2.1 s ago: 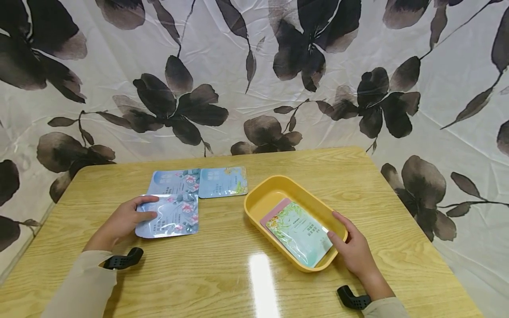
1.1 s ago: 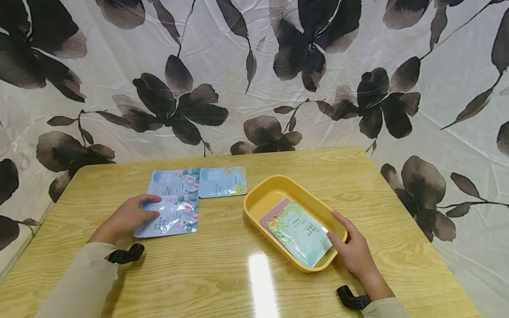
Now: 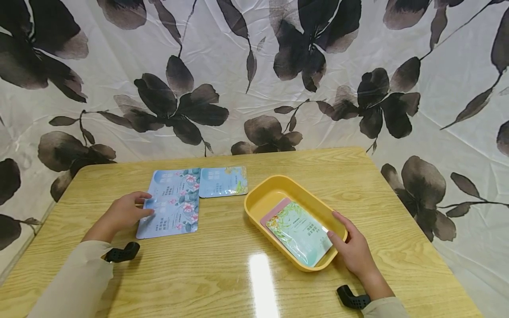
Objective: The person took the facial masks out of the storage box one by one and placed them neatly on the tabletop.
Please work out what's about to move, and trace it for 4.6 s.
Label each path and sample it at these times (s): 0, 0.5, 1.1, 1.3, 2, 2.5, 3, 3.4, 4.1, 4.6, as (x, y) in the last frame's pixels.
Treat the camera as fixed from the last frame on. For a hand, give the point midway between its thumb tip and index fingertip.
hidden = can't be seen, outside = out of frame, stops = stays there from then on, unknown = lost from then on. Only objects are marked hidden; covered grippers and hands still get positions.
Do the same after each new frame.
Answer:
green leaf-print mask packet: (299, 233) (299, 233) (299, 233) (299, 233) (299, 233) (299, 233) (296, 231) (289, 221) (255, 190) (237, 192)
left hand: (149, 203) (170, 183) (243, 190) (268, 200) (278, 210) (282, 211) (280, 213) (275, 204) (239, 181) (217, 181)

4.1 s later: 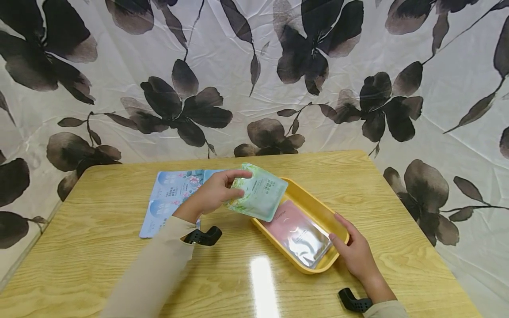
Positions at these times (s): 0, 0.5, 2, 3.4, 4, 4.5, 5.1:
green leaf-print mask packet: (258, 192) (239, 193) (220, 209) (228, 213) stops
left hand: (242, 183) (220, 182) (202, 201) (205, 205) (197, 200) (195, 200) (202, 191)

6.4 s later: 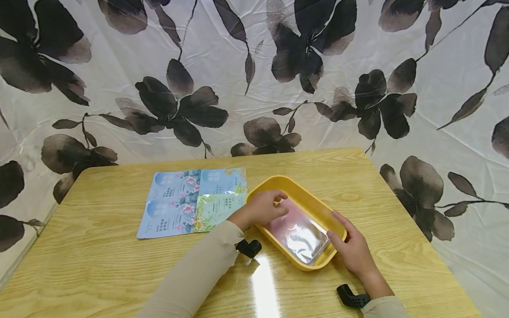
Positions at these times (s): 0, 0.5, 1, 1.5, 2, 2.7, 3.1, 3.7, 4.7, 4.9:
pink and silver mask packet: (296, 231) (296, 231) (297, 232) (294, 226) (284, 216) (262, 201) (248, 199) (195, 213) (151, 250) (153, 253)
left hand: (280, 203) (280, 204) (281, 208) (282, 212) (275, 204) (248, 191) (230, 189) (178, 205) (135, 239) (136, 241)

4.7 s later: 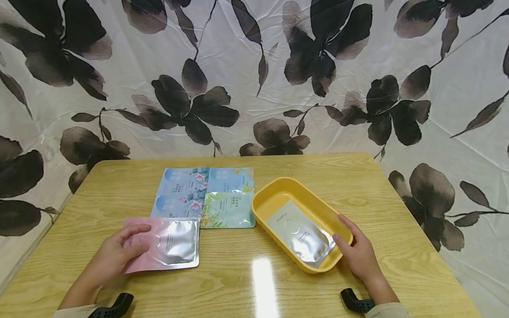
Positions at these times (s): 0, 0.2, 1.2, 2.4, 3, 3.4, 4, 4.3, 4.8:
pink and silver mask packet: (161, 244) (162, 248) (166, 246) (169, 247) (169, 246) (169, 248) (175, 248) stops
left hand: (146, 232) (147, 234) (154, 237) (157, 237) (154, 235) (145, 235) (159, 222) (197, 210) (247, 206)

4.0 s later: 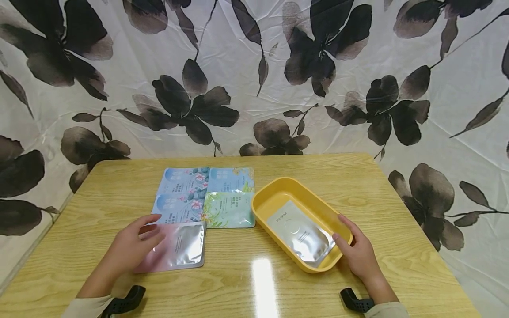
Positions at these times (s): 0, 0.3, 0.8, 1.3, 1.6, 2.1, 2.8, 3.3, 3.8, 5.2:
pale green and silver mask packet: (301, 234) (301, 234) (301, 234) (301, 234) (301, 234) (302, 234) (302, 230) (298, 227) (285, 205) (233, 214)
left hand: (160, 222) (197, 209) (247, 205) (279, 202) (282, 205) (281, 210) (287, 211) (285, 208) (277, 192) (214, 203)

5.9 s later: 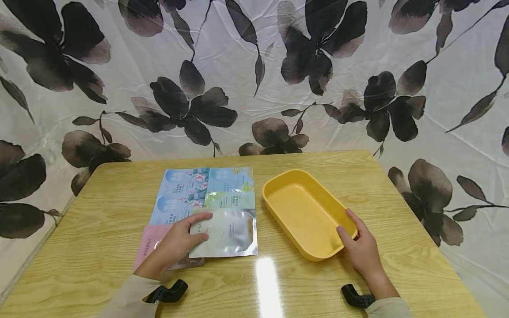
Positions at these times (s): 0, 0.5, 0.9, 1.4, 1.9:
left hand: (205, 223) (212, 230) (214, 229) (211, 229) (205, 228)

